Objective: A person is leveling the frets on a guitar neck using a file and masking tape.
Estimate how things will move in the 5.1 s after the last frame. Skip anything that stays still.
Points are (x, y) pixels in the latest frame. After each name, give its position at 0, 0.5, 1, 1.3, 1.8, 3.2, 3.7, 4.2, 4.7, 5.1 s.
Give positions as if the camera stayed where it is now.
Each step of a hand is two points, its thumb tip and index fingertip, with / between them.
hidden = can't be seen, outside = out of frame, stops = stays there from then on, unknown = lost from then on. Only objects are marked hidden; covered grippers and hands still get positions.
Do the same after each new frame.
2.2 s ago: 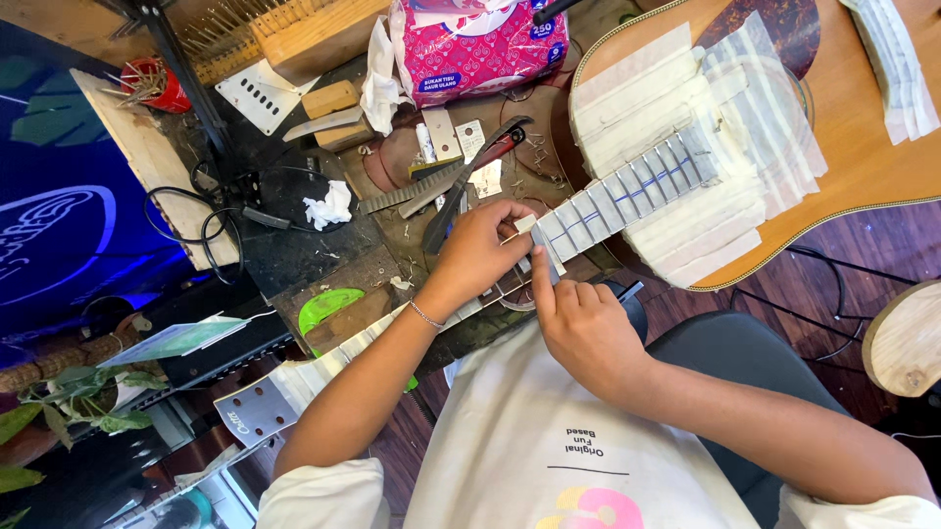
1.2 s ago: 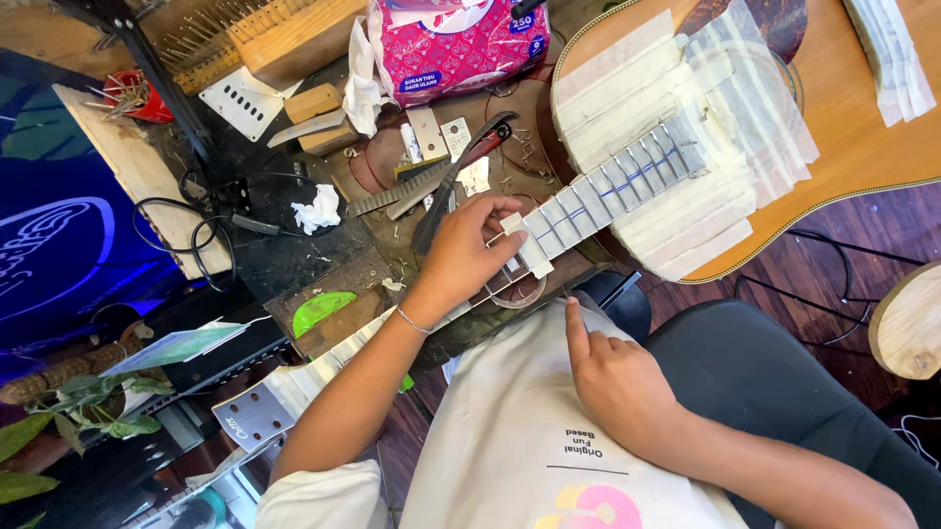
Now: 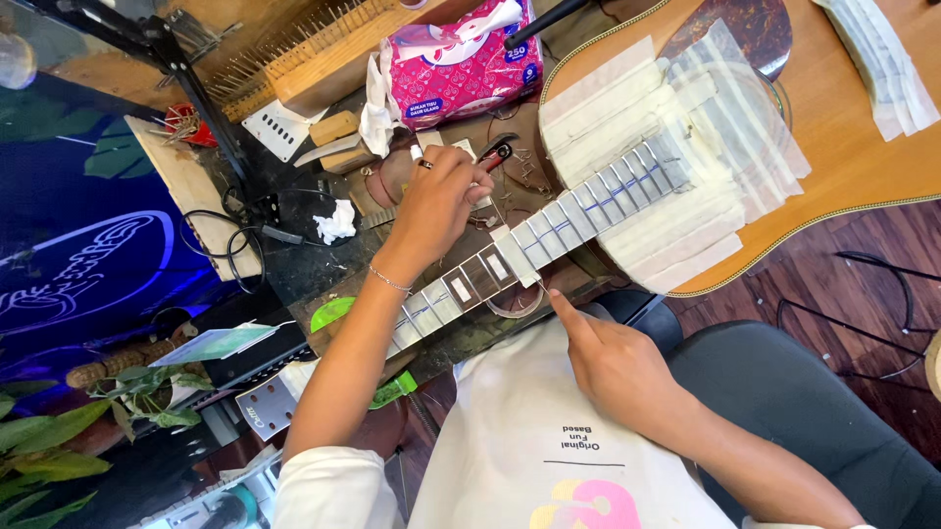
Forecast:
roll of masking tape: (515, 297) (515, 297) (515, 297) (515, 297) (515, 297) (515, 297) (511, 301) (526, 315) (531, 286) (547, 268)
small steel ruler: (547, 289) (545, 279) (533, 292) (563, 286) hidden hidden (563, 268) stops
left hand: (479, 182)/(482, 191) (476, 199)/(478, 194) (501, 226)/(500, 213) (492, 217)/(478, 218) (454, 185)/(464, 171) (420, 222)/(425, 221) (404, 269)/(398, 232) (400, 250)/(393, 250) (384, 246)/(394, 226) (369, 258)/(365, 204)
right hand: (580, 341)/(555, 295) (564, 306)/(553, 264) (558, 318)/(539, 291) (575, 308)/(565, 278) (551, 274)/(563, 274) (504, 295)/(465, 238) (521, 325)/(511, 307) (544, 354)/(548, 349) (551, 323)/(560, 318) (568, 308)/(571, 303)

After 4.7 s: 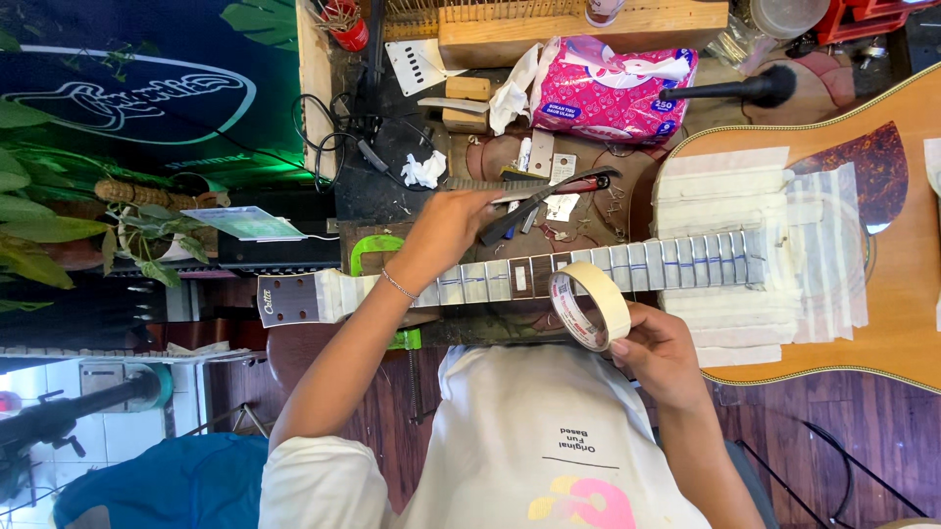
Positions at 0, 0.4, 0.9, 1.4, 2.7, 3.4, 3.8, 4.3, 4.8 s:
roll of masking tape: (590, 306) (609, 298) (609, 298) (611, 304) (614, 273) (606, 332) (599, 331) (587, 351) (574, 339)
left hand: (490, 207)/(505, 195) (476, 209)/(502, 162) (479, 201)/(500, 179) (499, 190)/(511, 177) (592, 293)/(595, 258) (575, 341)/(577, 334) (587, 328)/(583, 293) (582, 310)/(575, 311) (572, 239)/(567, 238)
right hand: (611, 342)/(617, 342) (627, 337)/(629, 334) (622, 338)/(626, 336) (621, 343)/(625, 341) (617, 309)/(620, 304) (595, 359)/(595, 384) (577, 362)/(592, 379) (565, 340)/(560, 374) (565, 314)/(552, 350)

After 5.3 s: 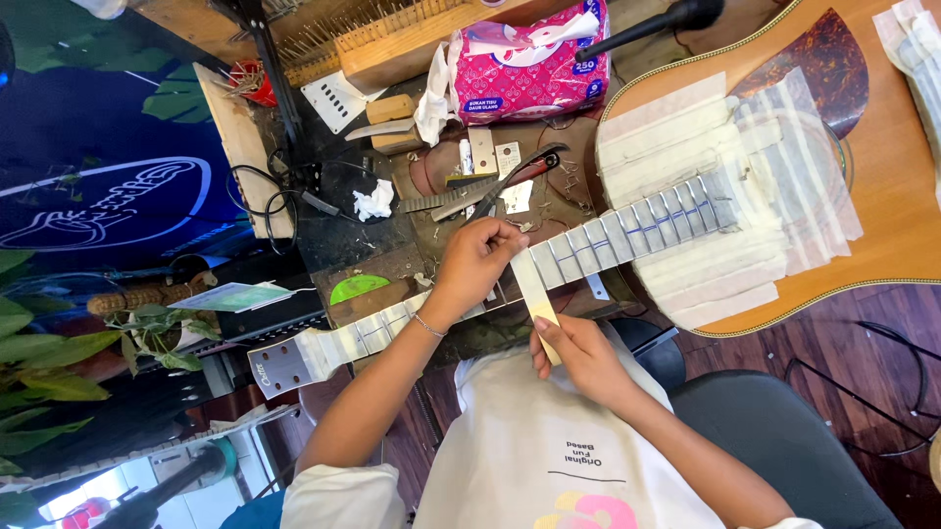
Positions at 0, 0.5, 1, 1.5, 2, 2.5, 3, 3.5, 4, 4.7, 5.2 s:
left hand: (525, 240)/(522, 239) (525, 240)/(524, 240) (532, 235)/(531, 232) (533, 238)/(531, 234) (531, 244)/(527, 235) (527, 252)/(521, 215) (525, 248)/(520, 224) stops

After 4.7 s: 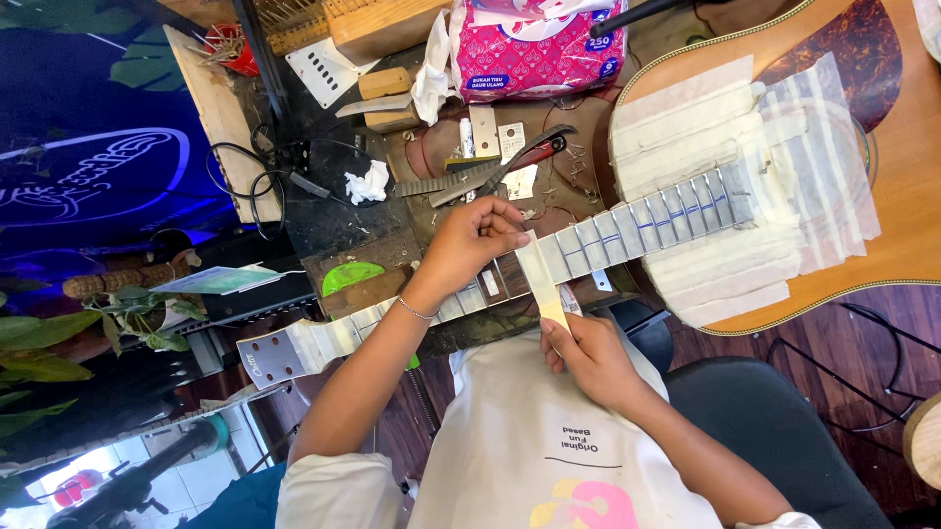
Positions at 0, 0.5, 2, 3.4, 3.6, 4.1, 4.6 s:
left hand: (527, 242)/(523, 218) (526, 239)/(520, 215) (530, 253)/(538, 238) (527, 241)/(522, 235) stops

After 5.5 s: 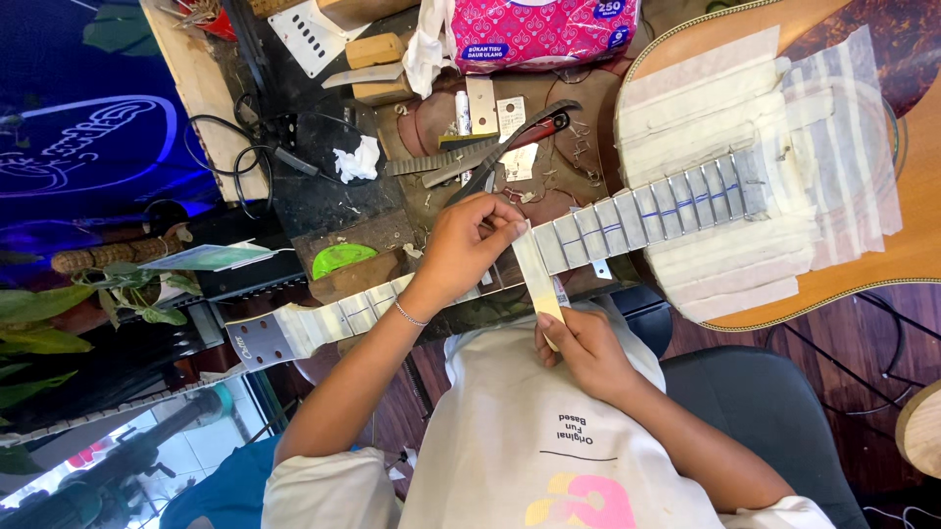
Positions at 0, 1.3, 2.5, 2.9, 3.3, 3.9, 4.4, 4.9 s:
left hand: (522, 224)/(521, 216) (527, 239)/(526, 240) (547, 276)/(535, 227) (527, 241)/(517, 236) (525, 237)/(521, 235) (510, 279)/(516, 258) (515, 286)/(527, 257) (518, 283)/(530, 266)

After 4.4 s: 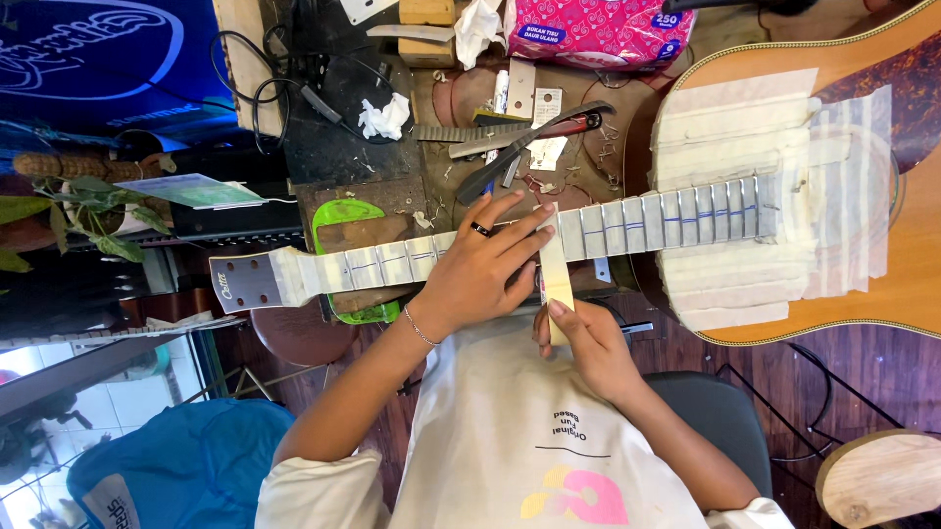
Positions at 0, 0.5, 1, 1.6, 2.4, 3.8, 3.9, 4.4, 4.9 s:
left hand: (535, 261)/(554, 234) (536, 260)/(554, 245) (540, 268)/(555, 264) (552, 295)/(560, 283) (554, 299)/(562, 290) (558, 294)/(566, 295) (559, 297)/(566, 295) (557, 304)/(563, 295) (549, 308)/(556, 299)
right hand: (553, 301)/(539, 343) (548, 301)/(539, 337) (547, 302)/(538, 339) (549, 302)/(541, 338) (551, 243)/(557, 200) (552, 262)/(564, 196) (549, 247)/(563, 194) (559, 232)/(569, 186) (595, 274)/(616, 272)

